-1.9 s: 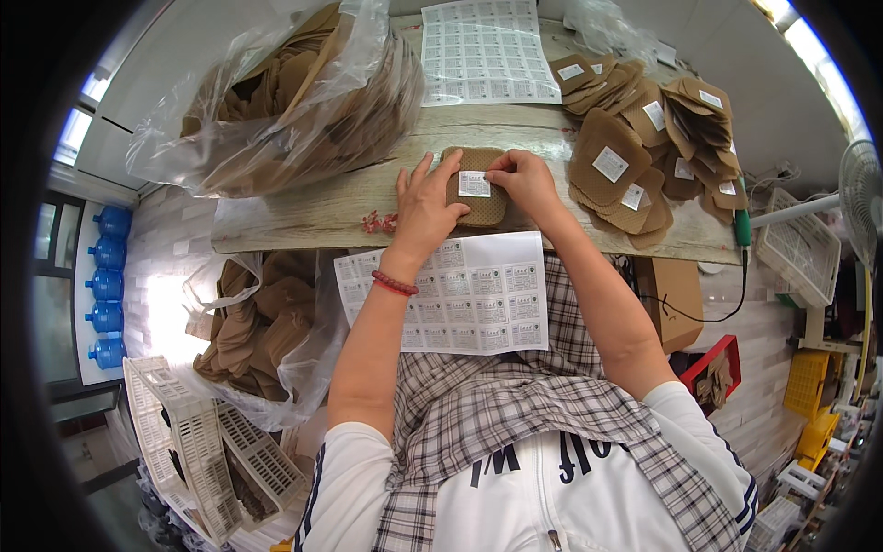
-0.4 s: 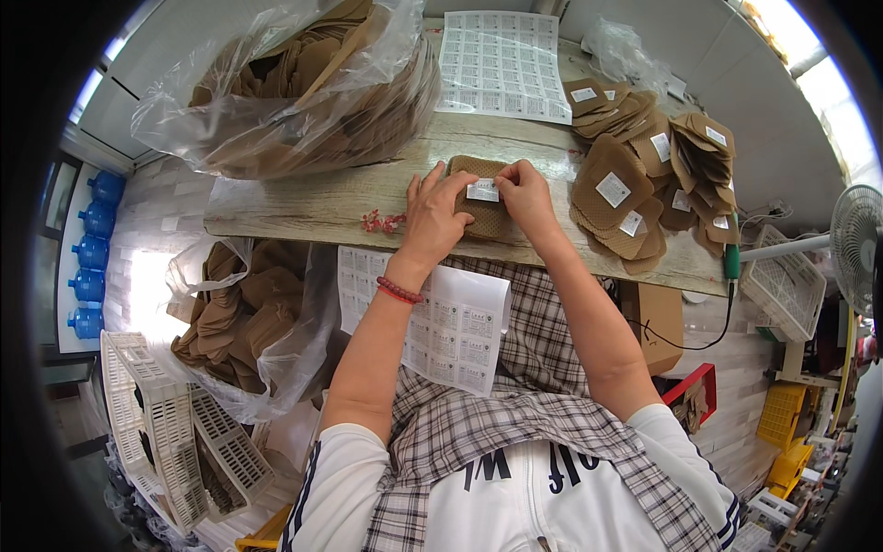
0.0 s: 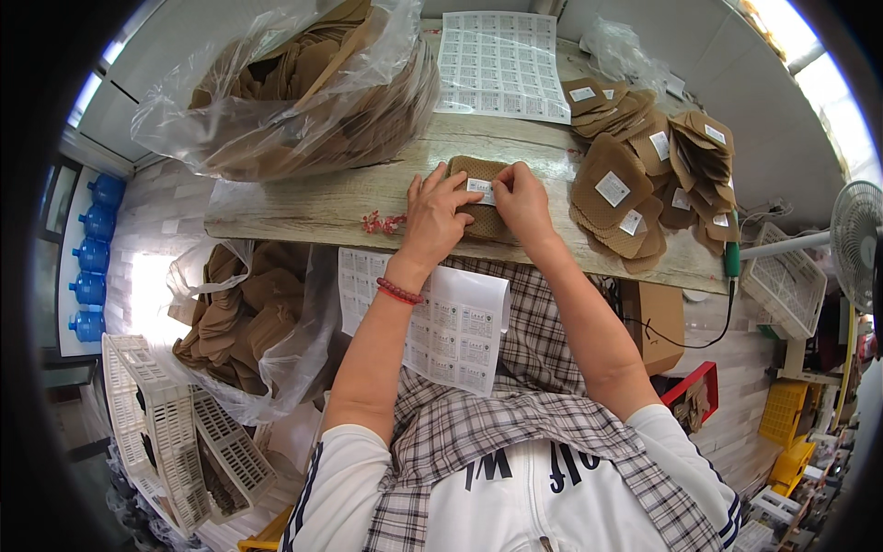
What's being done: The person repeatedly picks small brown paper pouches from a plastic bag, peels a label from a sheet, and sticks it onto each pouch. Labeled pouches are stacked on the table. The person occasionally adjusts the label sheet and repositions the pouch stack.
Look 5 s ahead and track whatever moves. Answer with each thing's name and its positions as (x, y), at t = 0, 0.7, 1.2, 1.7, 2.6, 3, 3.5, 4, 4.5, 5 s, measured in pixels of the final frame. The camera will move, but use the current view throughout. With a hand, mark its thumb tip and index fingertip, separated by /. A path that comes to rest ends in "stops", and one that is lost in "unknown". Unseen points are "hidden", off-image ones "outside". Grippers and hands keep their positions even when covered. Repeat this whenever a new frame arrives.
white label sheet: (430, 320) (430, 320) (430, 320) (430, 320) (465, 348) (458, 341) (455, 339) (453, 340) (456, 336) (457, 326)
brown pouch: (480, 196) (480, 194) (480, 188) (560, 171) (590, 217) stops
brown pouch: hidden hidden hidden (510, 176) (538, 206) (570, 175) (471, 189) stops
small white label: (481, 192) (479, 188) (483, 184) (559, 161) (592, 214) stops
small white label: hidden hidden hidden hidden hidden hidden hidden hidden (488, 291) (511, 269)
left hand: (468, 218)/(481, 196) (466, 214)/(468, 182) (477, 206)/(471, 179) (459, 202)/(437, 175) (471, 290)/(472, 278) (470, 290)/(473, 277) (467, 291)/(470, 276) (465, 290)/(466, 278) (470, 289)/(472, 279) (480, 282)/(484, 264)
right hand: (494, 181)/(503, 178) (502, 169)/(509, 168) (486, 184)/(510, 164) (590, 157)/(589, 157) (534, 215)/(547, 207) (580, 193)/(582, 185) (519, 189)/(524, 172) (504, 279)/(505, 273) (508, 290)/(510, 286) (535, 257)/(532, 256)

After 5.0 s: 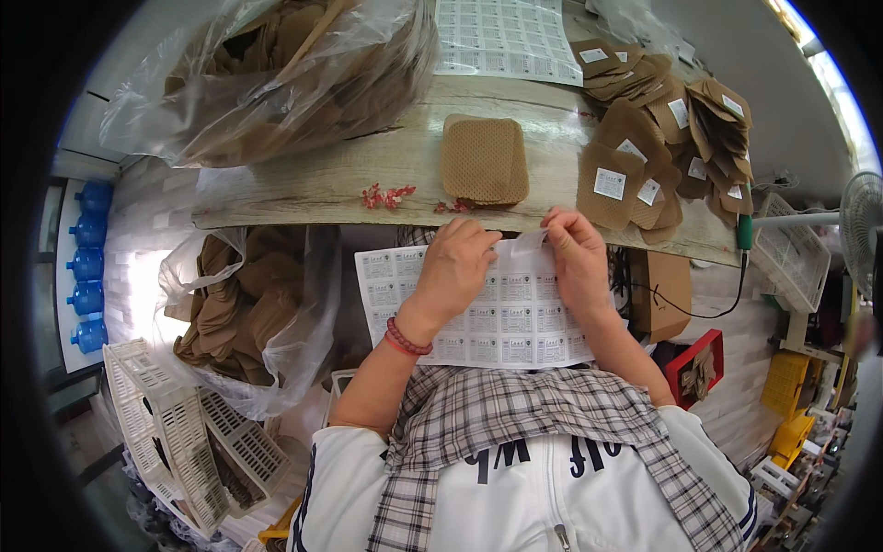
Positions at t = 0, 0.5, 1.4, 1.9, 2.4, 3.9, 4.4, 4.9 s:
brown pouch: (480, 159) (480, 159) (483, 153) (484, 155) (482, 159) (623, 164) stops
small white label: (528, 241) (492, 150) (493, 162) (487, 161) (482, 157) (625, 163) stops
small white label: hidden hidden hidden hidden hidden (508, 269) (492, 154) (486, 161)
left hand: (494, 256)/(497, 236) (491, 226)/(492, 187) (493, 228)/(491, 189) (490, 218)/(490, 197) (493, 224)/(492, 192) (470, 258)/(469, 252) (480, 229)/(482, 191) unknown
right hand: (553, 229)/(550, 227) (508, 135)/(508, 139) (506, 144)/(510, 146) (504, 154)/(512, 131) (506, 141)/(510, 134) (517, 273)/(521, 273) (503, 138)/(503, 141) (498, 144)/(500, 144)

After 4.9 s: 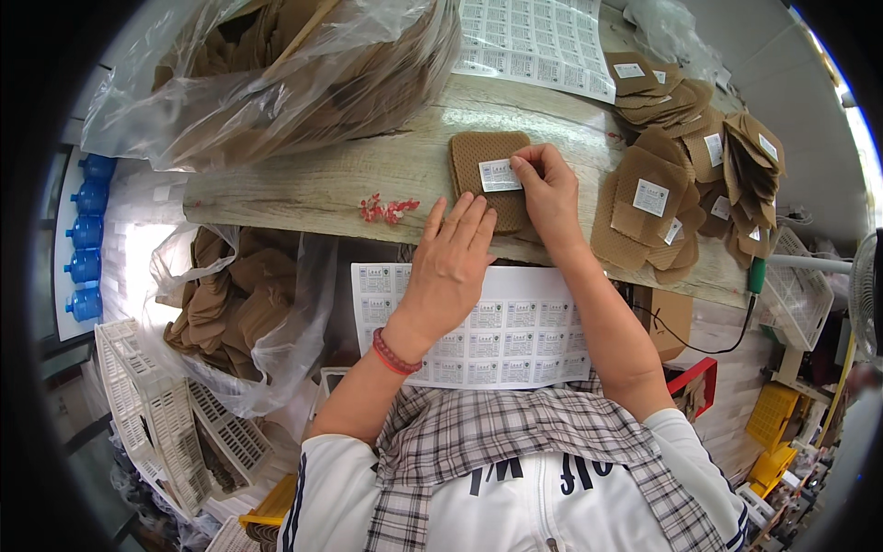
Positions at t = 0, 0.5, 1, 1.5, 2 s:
right hand: (515, 158)/(517, 158) (514, 164)/(519, 162) (520, 146)/(524, 138) (522, 142)/(521, 136) (530, 141)/(531, 136)

